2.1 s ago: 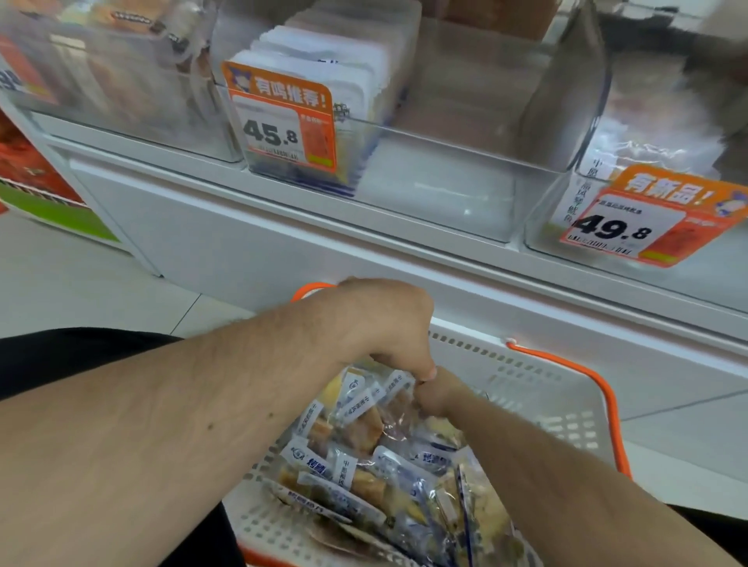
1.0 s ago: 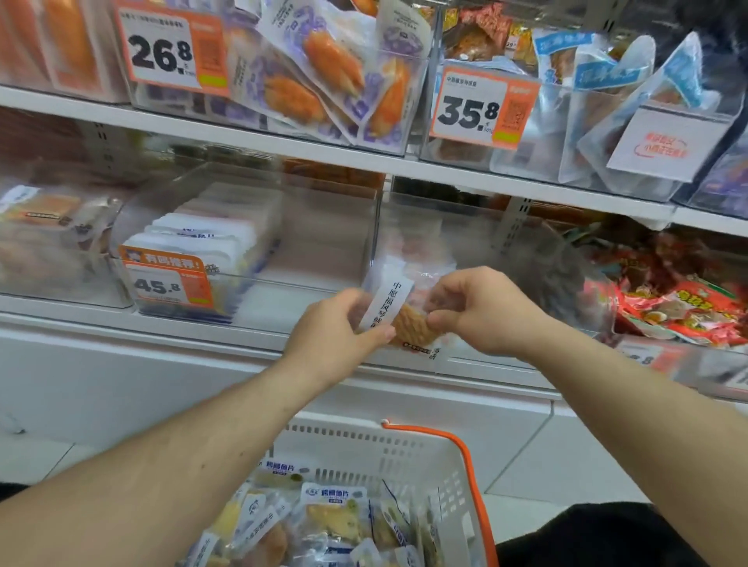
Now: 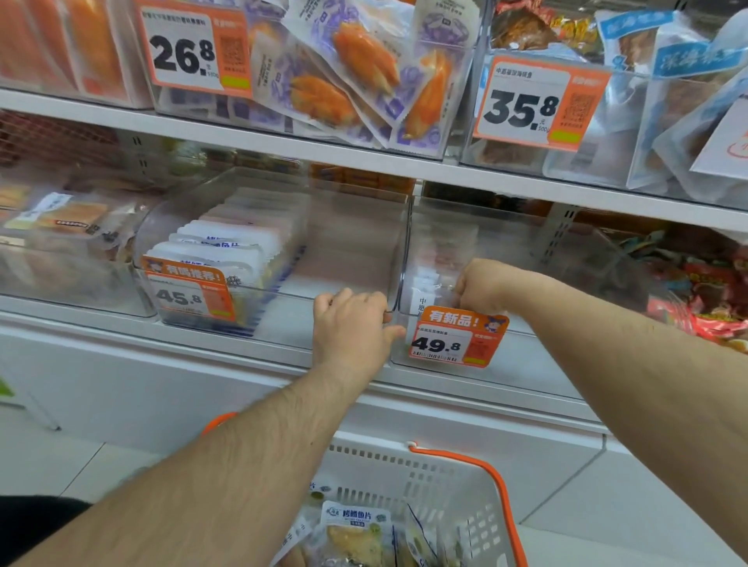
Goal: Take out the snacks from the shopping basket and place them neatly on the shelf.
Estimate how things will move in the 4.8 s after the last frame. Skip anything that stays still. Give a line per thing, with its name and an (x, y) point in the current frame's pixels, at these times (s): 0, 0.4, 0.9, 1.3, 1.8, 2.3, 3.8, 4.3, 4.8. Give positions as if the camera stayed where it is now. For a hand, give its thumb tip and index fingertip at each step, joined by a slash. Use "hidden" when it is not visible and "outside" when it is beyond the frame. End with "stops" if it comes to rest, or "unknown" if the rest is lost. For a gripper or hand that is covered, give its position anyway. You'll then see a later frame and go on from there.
clear squid snack packet with white label: (293, 549) (293, 549) (293, 549) (293, 549) (281, 562) (287, 535) (475, 264) (442, 299) (434, 299)
left hand: (406, 314)/(385, 314) (408, 316)/(385, 316) (366, 387)/(365, 345) (296, 473)/(296, 435) (296, 474)/(280, 458) (291, 469)/(278, 453) (407, 323)/(379, 320) stops
right hand: (454, 302)/(460, 309) (452, 307)/(460, 316) (402, 301)/(397, 311) (322, 457)/(324, 467) (293, 557)/outside (311, 519)/(305, 525) (493, 253)/(484, 248) (447, 297)/(447, 299) (439, 301)/(450, 303)

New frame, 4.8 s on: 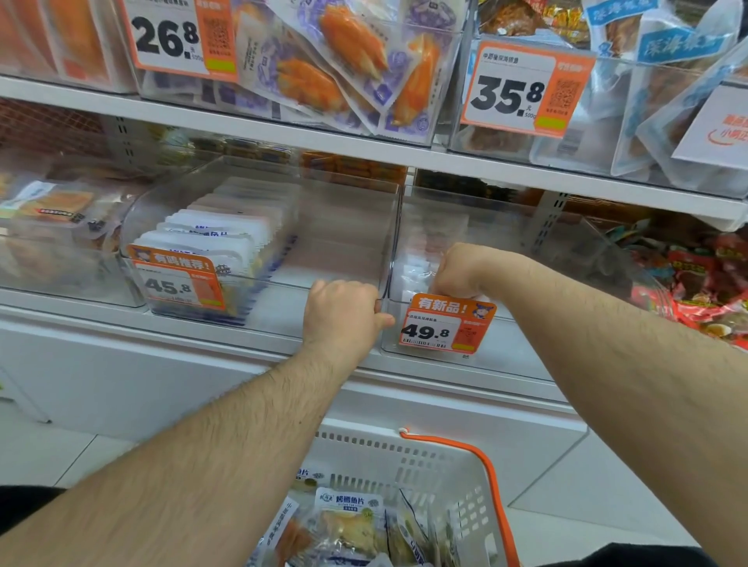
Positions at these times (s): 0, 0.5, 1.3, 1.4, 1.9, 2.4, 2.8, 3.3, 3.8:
clear squid snack packet with white label: (289, 532) (289, 532) (289, 532) (289, 532) (285, 544) (339, 460) (381, 404) (478, 266) (541, 243)
left hand: (396, 308)/(373, 311) (400, 311)/(372, 306) (271, 492)/(261, 468) (274, 487)/(263, 463) (287, 480)/(274, 454) (297, 464)/(290, 399) (359, 393)/(371, 379) (453, 259)/(459, 244) (436, 293)/(431, 286)
right hand: (429, 289)/(440, 291) (435, 274)/(439, 272) (314, 489)/(320, 491) (313, 511)/(321, 504) (308, 545)/(308, 544) (356, 440)/(358, 441) (395, 379)/(403, 377) (487, 281)/(481, 256) (540, 258)/(541, 240)

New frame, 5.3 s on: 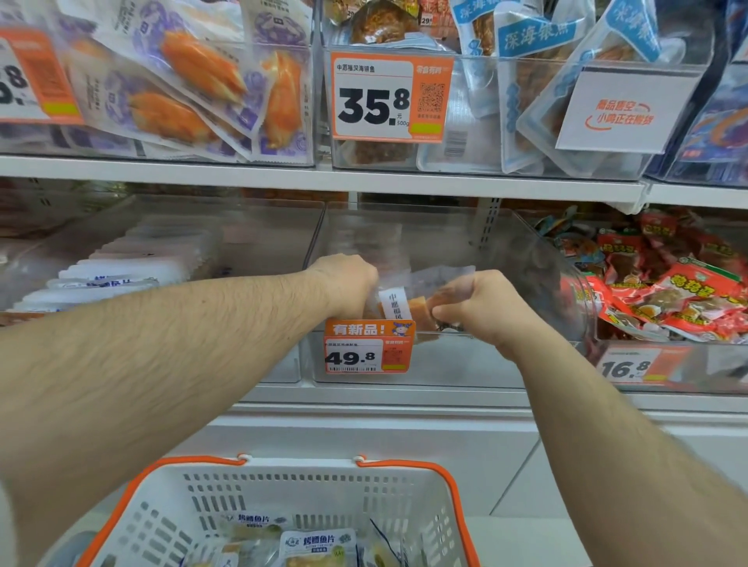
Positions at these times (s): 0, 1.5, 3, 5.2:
clear squid snack packet with white label: (423, 304) (382, 318) hidden hidden
left hand: (359, 310)/(356, 304) (328, 307)/(320, 314) (258, 557)/(267, 543) (122, 266)/(111, 250)
right hand: (435, 316)/(426, 305) (406, 328)/(400, 339) outside unknown

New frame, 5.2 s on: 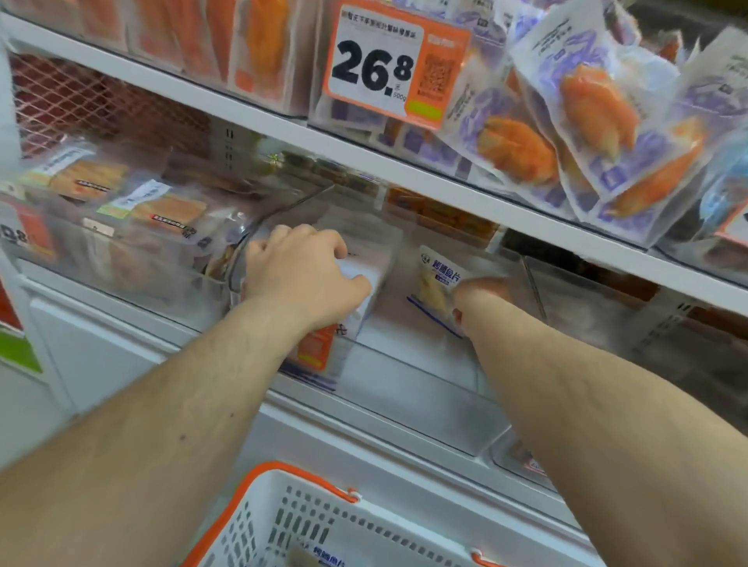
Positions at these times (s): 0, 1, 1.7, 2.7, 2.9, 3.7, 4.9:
blue and white grilled cod packet: hidden hidden hidden outside outside outside (447, 281)
left hand: (359, 270)/(345, 246) (363, 281)/(351, 267) (403, 466)/(401, 442) outside outside/(377, 558) (359, 528)/(359, 513) (382, 312)/(356, 269)

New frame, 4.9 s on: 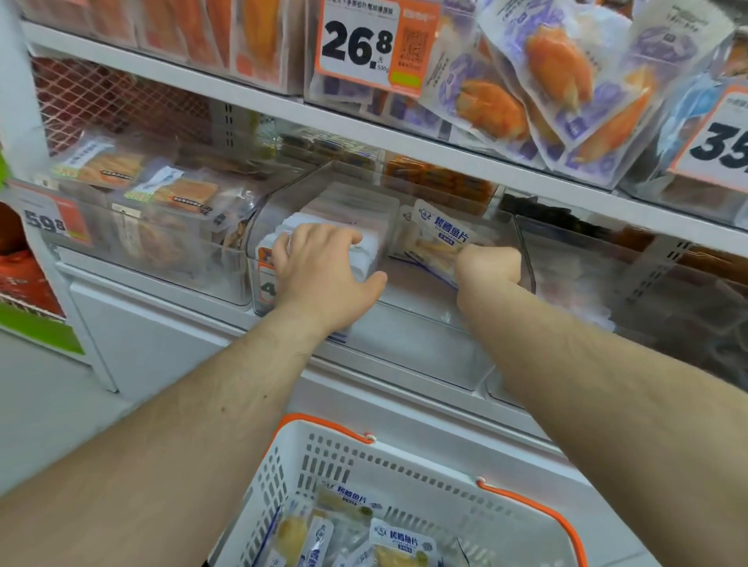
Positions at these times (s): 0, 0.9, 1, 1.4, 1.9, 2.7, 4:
blue and white grilled cod packet: (442, 242) (425, 239) stops
blue and white grilled cod packet: hidden hidden hidden hidden hidden outside (401, 398)
left hand: (382, 268)/(357, 232) (373, 269)/(354, 238) (372, 268)/(354, 236) (371, 266)/(353, 231) (421, 301)/(411, 267) (390, 504)/(385, 480) (386, 381)/(396, 368)

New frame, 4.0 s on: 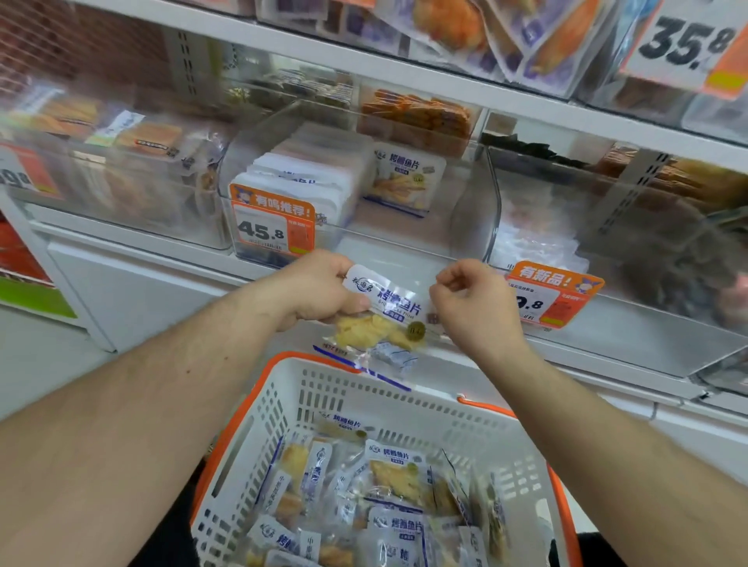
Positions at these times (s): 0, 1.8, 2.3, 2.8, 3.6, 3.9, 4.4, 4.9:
blue and white grilled cod packet: (380, 321) (398, 180) stops
blue and white grilled cod packet: hidden hidden hidden hidden outside outside (440, 553) (376, 378)
left hand: (365, 306)/(373, 294) (362, 224)/(321, 173) (362, 223)/(322, 175) (379, 199)/(370, 167) (369, 399)/(361, 390) (379, 423)/(377, 411) (378, 408)/(377, 392) (344, 390)/(336, 349)
right hand: (438, 284)/(435, 283) (424, 190)/(432, 186) (408, 181)/(417, 173) (422, 181)/(426, 178) (394, 386)/(387, 395) (408, 502)/(407, 510) (426, 496)/(422, 501) (411, 383)/(413, 383)

